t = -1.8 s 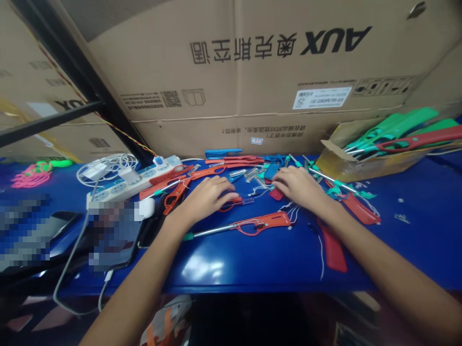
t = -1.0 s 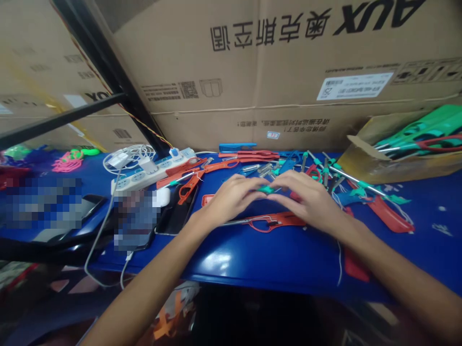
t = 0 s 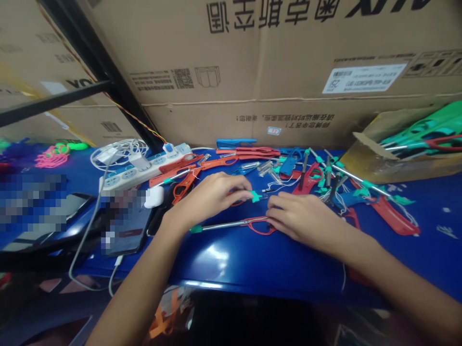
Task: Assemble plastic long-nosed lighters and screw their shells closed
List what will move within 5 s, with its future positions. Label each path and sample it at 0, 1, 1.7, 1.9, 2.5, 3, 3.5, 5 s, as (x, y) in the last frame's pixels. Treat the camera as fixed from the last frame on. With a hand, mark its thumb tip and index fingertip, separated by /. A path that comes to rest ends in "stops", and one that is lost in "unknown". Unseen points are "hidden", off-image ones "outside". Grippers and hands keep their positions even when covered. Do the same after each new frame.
open orange lighter body with metal nose: (260, 224) (255, 225) (270, 228) (269, 226) (273, 225) (273, 224) (274, 224) (272, 216)
small green trigger: (256, 196) (253, 194) (260, 228) (259, 227) (263, 227) (264, 224) (264, 217) (264, 217)
left hand: (253, 196)/(251, 196) (249, 193)/(249, 193) (255, 228)/(251, 228) (254, 226)/(250, 226) (259, 224)/(253, 225) (259, 223)/(254, 222) (258, 231)/(259, 215) (235, 169)/(233, 174)
right hand: (270, 219)/(274, 220) (267, 213)/(261, 217) (283, 228)/(278, 225) (290, 241)/(276, 233) (292, 248)/(275, 236) (293, 248)/(274, 233) (291, 248)/(276, 233) (386, 186)/(404, 197)

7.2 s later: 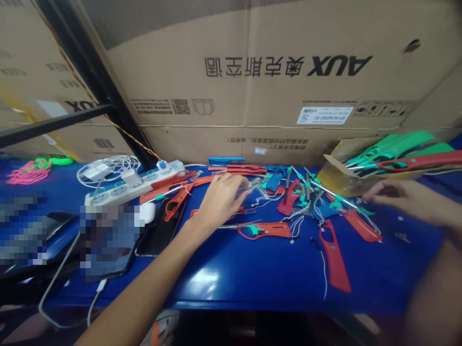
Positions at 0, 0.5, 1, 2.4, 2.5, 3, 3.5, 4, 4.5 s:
small translucent igniter with wire: (250, 184) (260, 193) (263, 196) (265, 201) (265, 202) (266, 203) (265, 200) (264, 198) (269, 196)
left hand: (249, 191)/(247, 188) (259, 198)/(254, 196) (260, 202)/(258, 202) (262, 204)/(258, 207) (262, 204)/(258, 207) (267, 213)/(261, 212) (265, 206)/(260, 202) (262, 200)/(259, 199) (267, 203)/(270, 196)

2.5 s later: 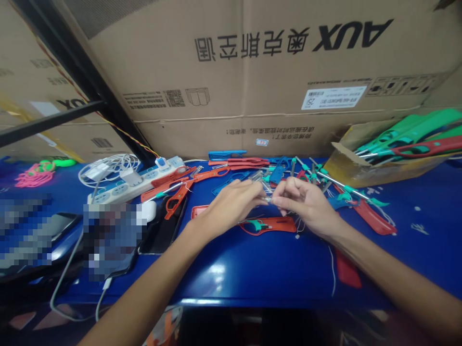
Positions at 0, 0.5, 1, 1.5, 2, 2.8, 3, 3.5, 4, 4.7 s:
open orange lighter body with metal nose: (264, 225) (264, 225) (264, 225) (264, 225) (264, 225) (264, 226) (258, 230) (260, 234) (258, 240) (259, 239)
small green trigger: (256, 226) (256, 226) (256, 226) (256, 226) (256, 226) (256, 226) (256, 226) (256, 226) (252, 243) (252, 241)
small translucent igniter with wire: (267, 197) (269, 198) (267, 195) (266, 193) (271, 192) (274, 213) (270, 217) (271, 221) (264, 233) (264, 232)
left hand: (264, 199)/(260, 203) (270, 209)/(263, 208) (267, 202)/(262, 197) (263, 196)/(261, 195) (269, 199)/(272, 191) (261, 217)/(253, 215) (252, 220)/(250, 221) (248, 223)/(245, 226) (246, 240)/(253, 237) (249, 239)/(254, 240)
right hand: (272, 199)/(297, 198) (275, 195)/(299, 207) (273, 196)/(272, 199) (270, 193)/(273, 203) (264, 202)/(260, 188) (277, 230)/(279, 236) (274, 232)/(279, 238) (280, 236)/(275, 241) (277, 238)/(277, 245) (278, 238)/(282, 244)

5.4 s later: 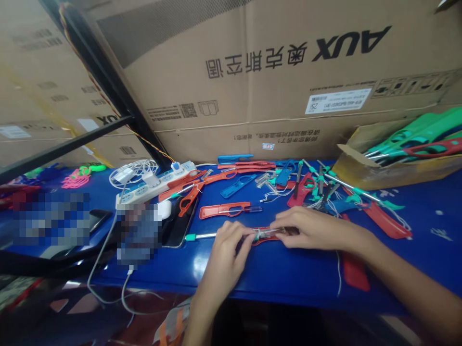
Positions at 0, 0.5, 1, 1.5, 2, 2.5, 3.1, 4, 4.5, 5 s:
small green trigger: (257, 236) (257, 235) (256, 233) (256, 233) (257, 234) (253, 231) (252, 231) (248, 227) (248, 220) (247, 218)
small translucent igniter with wire: (269, 232) (267, 234) (267, 235) (266, 234) (266, 231) (269, 221) (268, 226) stops
left hand: (254, 235)/(258, 240) (254, 236)/(259, 241) (254, 236)/(258, 241) (255, 237)/(256, 244) (254, 236)/(260, 239) (246, 240)/(248, 227) (247, 238)/(249, 229) (246, 239)/(249, 229) (243, 241)/(248, 228) (242, 242)/(247, 228)
right hand: (284, 239)/(286, 244) (281, 238)/(290, 245) (279, 239)/(286, 247) (279, 239)/(288, 246) (276, 237)/(272, 241) (271, 225)/(267, 226) (273, 226)/(267, 225) (276, 228)/(270, 233) (276, 226)/(272, 232) unknown

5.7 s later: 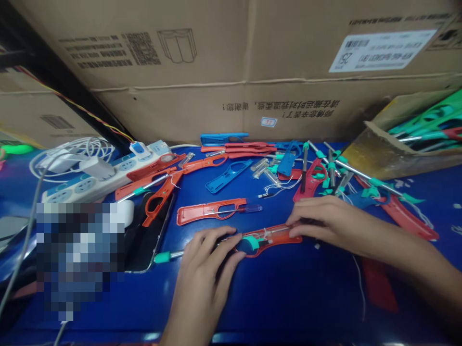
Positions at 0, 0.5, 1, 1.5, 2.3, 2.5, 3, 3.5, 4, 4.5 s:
left hand: (239, 254)/(245, 237) (239, 251)/(245, 237) (267, 258)/(268, 235) (266, 253)/(269, 239) (267, 254)/(269, 238) (265, 253)/(268, 240) (266, 254)/(266, 234) (222, 243)/(231, 232) (242, 256)/(243, 232) (248, 254)/(250, 238)
right hand: (290, 231)/(290, 232) (291, 229)/(294, 229) (291, 230)/(293, 233) (291, 230)/(296, 232) (294, 229)/(295, 233) (294, 226)/(295, 231) (284, 244)/(273, 238) (278, 249)/(263, 243) (264, 264)/(248, 241) (263, 265)/(258, 243)

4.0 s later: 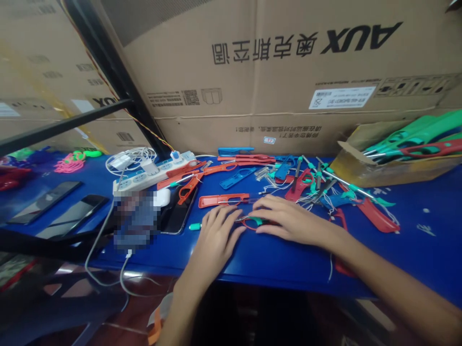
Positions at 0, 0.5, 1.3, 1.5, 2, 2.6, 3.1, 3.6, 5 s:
open orange lighter body with metal nose: (256, 223) (258, 223) stops
orange lighter shell cover: (224, 200) (224, 200) (224, 200) (224, 200) (222, 201) (208, 175) (279, 195) (275, 208) (267, 220)
left hand: (243, 229)/(245, 213) (247, 229)/(249, 219) (239, 223)/(241, 215) (237, 222)/(241, 221) (239, 224)/(239, 215) (205, 215)/(211, 210) (265, 200)/(270, 196) (252, 216)/(260, 202) (242, 223)/(238, 220)
right hand: (257, 232)/(247, 220) (256, 232)/(255, 221) (257, 233)/(259, 222) (257, 233)/(258, 222) (240, 204)/(239, 199) (206, 181)/(206, 182) (291, 187)/(286, 188) (292, 205)/(292, 202) (280, 224)/(271, 215)

